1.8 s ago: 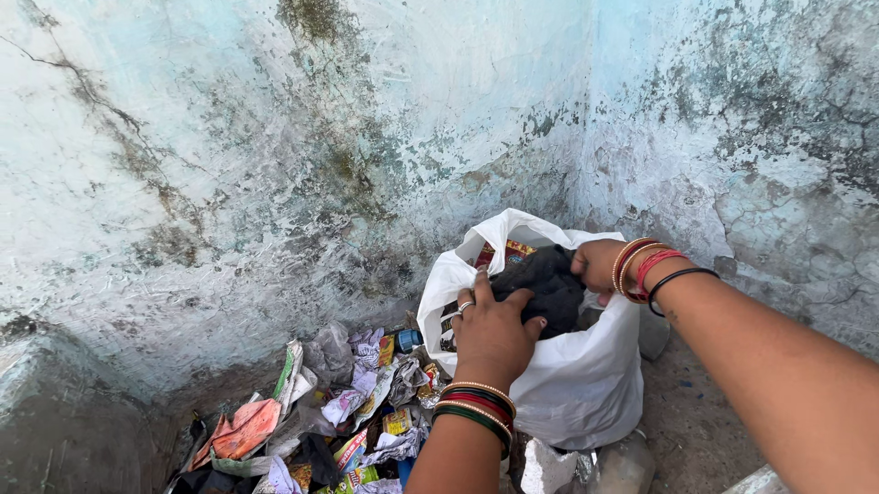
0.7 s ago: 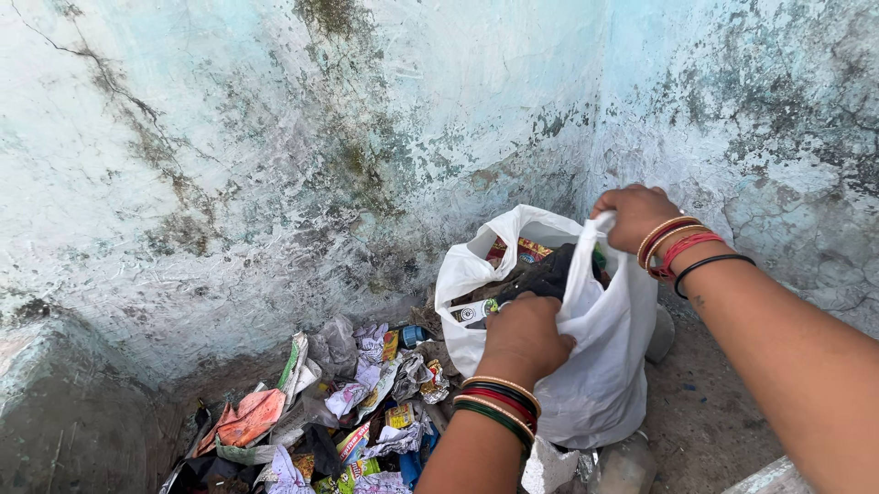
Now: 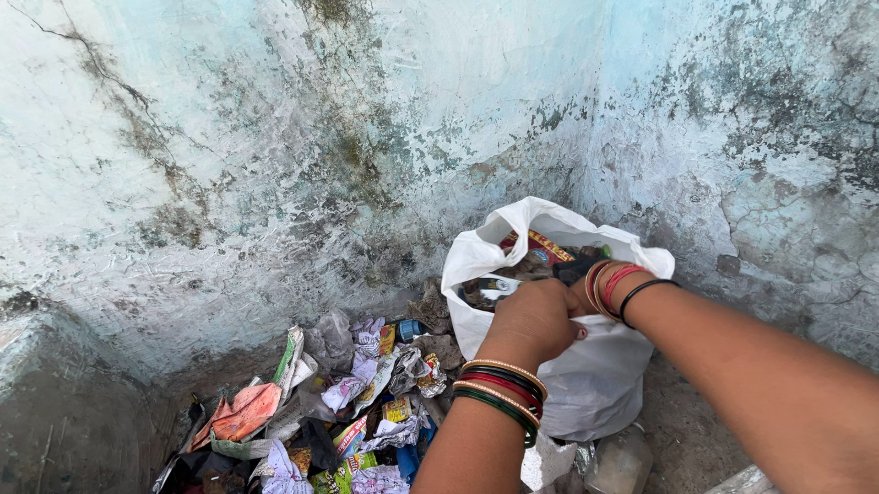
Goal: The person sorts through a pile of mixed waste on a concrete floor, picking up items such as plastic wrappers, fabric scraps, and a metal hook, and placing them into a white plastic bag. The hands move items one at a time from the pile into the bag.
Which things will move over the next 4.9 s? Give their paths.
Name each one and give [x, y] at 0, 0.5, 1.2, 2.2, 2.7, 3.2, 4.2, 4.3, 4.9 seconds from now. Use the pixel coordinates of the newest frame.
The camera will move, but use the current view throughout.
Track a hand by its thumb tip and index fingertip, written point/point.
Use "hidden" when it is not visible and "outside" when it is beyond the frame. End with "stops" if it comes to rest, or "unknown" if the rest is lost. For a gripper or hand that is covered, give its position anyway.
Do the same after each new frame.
white plastic bag: [556, 327] [570, 330] [560, 328] [531, 327] stops
black cloth: [577, 272] [562, 292] [579, 284] [533, 318] stops
twisted white paper with purple writing: [391, 431] [391, 431] [391, 431] [391, 431] [391, 431] [391, 431] [322, 348] [318, 328] [423, 199]
left hand: [582, 338]/[577, 324] [510, 285]/[496, 284] [476, 323]/[478, 296] [369, 334]/[369, 307] [287, 349]/[282, 324] [260, 373]/[253, 351] [262, 384]/[261, 362] [265, 379]/[266, 358] [306, 341]/[303, 315]
right hand: [598, 324]/[592, 322] [594, 311]/[594, 305] [551, 339]/[509, 325] [521, 300]/[500, 271] [433, 323]/[428, 317] [400, 420]/[387, 416] [342, 366]/[335, 349] [330, 347]/[327, 332] [449, 190]/[449, 192]

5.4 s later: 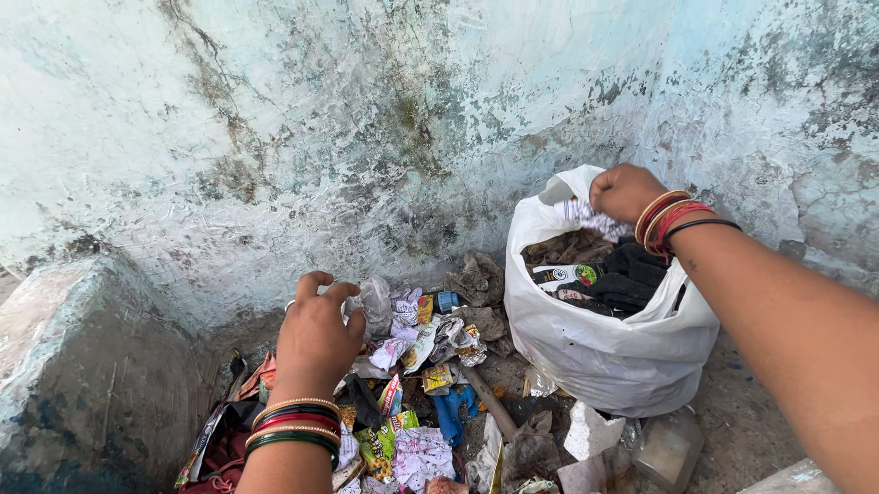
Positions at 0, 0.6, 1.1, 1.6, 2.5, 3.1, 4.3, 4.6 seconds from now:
twisted white paper with purple writing: [591, 217] [586, 249] stops
crumpled white and pink paper: [422, 456] [422, 456] [422, 456] [422, 456] [417, 441] [398, 336] [607, 217] [621, 225]
left hand: [358, 315]/[354, 293] [338, 333]/[330, 310] [334, 344]/[328, 322] [336, 385]/[330, 368] [342, 376]/[339, 353] [335, 370]/[331, 352] [447, 305]/[451, 287] [502, 329]/[517, 295]
right hand: [597, 205]/[596, 208] [599, 247]/[589, 248] [528, 195]/[528, 194] [446, 321]/[452, 318] [451, 440]/[420, 437] [413, 334]/[406, 328] [616, 210]/[606, 200] [639, 208]/[641, 212]

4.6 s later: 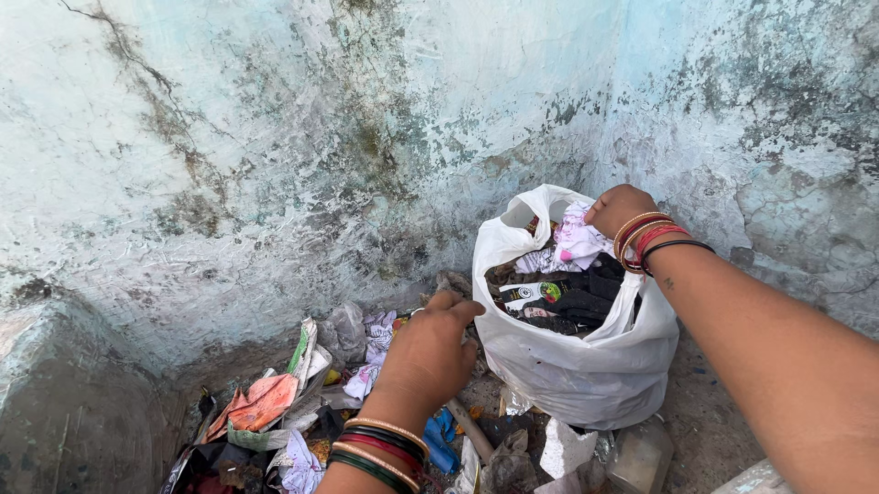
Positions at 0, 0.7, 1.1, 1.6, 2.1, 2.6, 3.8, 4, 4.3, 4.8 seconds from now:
crumpled white and pink paper: [578, 237] [580, 242] [584, 243] [589, 244] [594, 255] [565, 256] stops
left hand: [463, 349]/[477, 314] [480, 367]/[491, 350] [480, 355]/[493, 326] [485, 358]/[496, 327] [484, 362]/[498, 327] [463, 346]/[476, 318] [356, 343]/[364, 317] [339, 348]/[347, 311] [306, 378]/[305, 322] [306, 383]/[294, 334]
right hand: [594, 220]/[597, 224] [561, 307]/[574, 258] [541, 290]/[542, 233] [549, 335]/[523, 260] [610, 342]/[574, 273] [580, 309]/[541, 243] [442, 295]/[434, 291] [435, 337]/[423, 330] [418, 396]/[405, 390] [400, 487]/[374, 467]

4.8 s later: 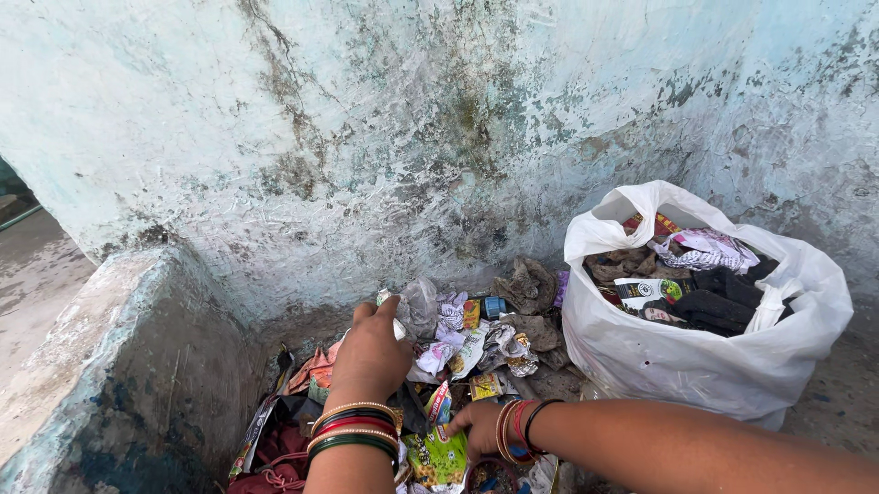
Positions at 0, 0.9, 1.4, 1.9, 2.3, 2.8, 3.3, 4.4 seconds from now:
green and yellow snack wrapper: [438, 456] [495, 281] [704, 191] [695, 258] [701, 262] [676, 288] [682, 277] [682, 277]
left hand: [402, 347]/[392, 296] [422, 328]/[399, 270] [452, 334]/[447, 276] [447, 335]/[448, 280] [442, 339]/[446, 290] [430, 344]/[433, 288] [428, 345]/[428, 288] [387, 374]/[397, 314]
right hand: [472, 463]/[444, 438] [525, 239]/[511, 224] [743, 145]/[736, 122] [736, 237]/[724, 219] [697, 254]/[702, 240] [656, 309]/[650, 264] [670, 258]/[663, 236] [503, 364]/[494, 357]

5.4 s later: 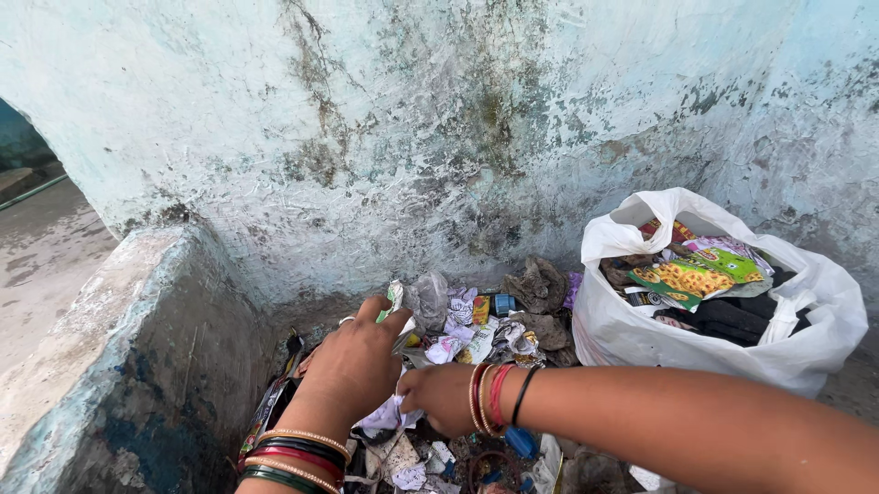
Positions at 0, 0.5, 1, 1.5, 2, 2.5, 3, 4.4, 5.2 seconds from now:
crumpled pale lavender paper: [389, 414] [530, 297] [692, 216] [680, 268] [685, 268] [701, 272] stops
dirty silver and orange wrapper: [399, 405] [399, 405] [399, 405] [399, 405] [399, 405] [399, 405] [399, 405] [418, 367] [635, 214]
left hand: [385, 356]/[402, 314] [384, 362]/[397, 318] [390, 368]/[400, 320] [390, 373]/[400, 324] [394, 378]/[401, 329] [393, 373]/[403, 325] [393, 371]/[405, 329] [387, 360]/[398, 318] [396, 345]/[375, 307]
right hand: [437, 416]/[405, 414] [542, 321]/[546, 299] [691, 206]/[701, 202] [685, 289]/[670, 265] [696, 301]/[667, 258] [642, 244]/[631, 222] [581, 302]/[576, 294] [444, 365]/[418, 357] [670, 186]/[665, 185]

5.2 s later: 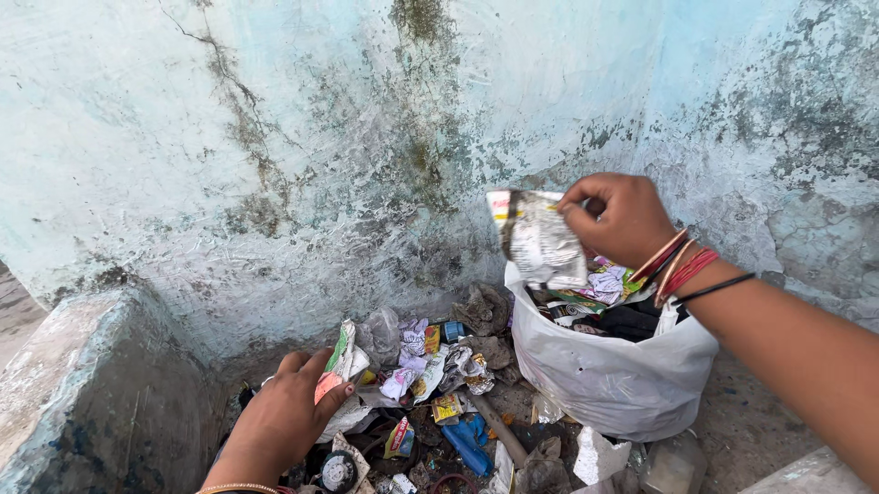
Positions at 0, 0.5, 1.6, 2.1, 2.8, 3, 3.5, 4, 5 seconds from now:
dirty silver and orange wrapper: [538, 239] [632, 215] [586, 275] [574, 309] [566, 307] [570, 297] [590, 307] stops
left hand: [345, 384]/[322, 349] [348, 396]/[328, 357] [343, 411]/[331, 369] [509, 339]/[476, 361] [536, 309]/[520, 320] [535, 312]/[518, 322] [553, 328]/[545, 299] [550, 325]/[536, 287] [543, 326]/[526, 282]
right hand: [569, 213]/[566, 212] [642, 244]/[643, 228] [597, 302]/[601, 295] [579, 313]/[561, 301] [567, 372]/[537, 340] [570, 361]/[535, 333] [684, 335]/[659, 304] [637, 317]/[606, 278] [590, 277]/[571, 233]

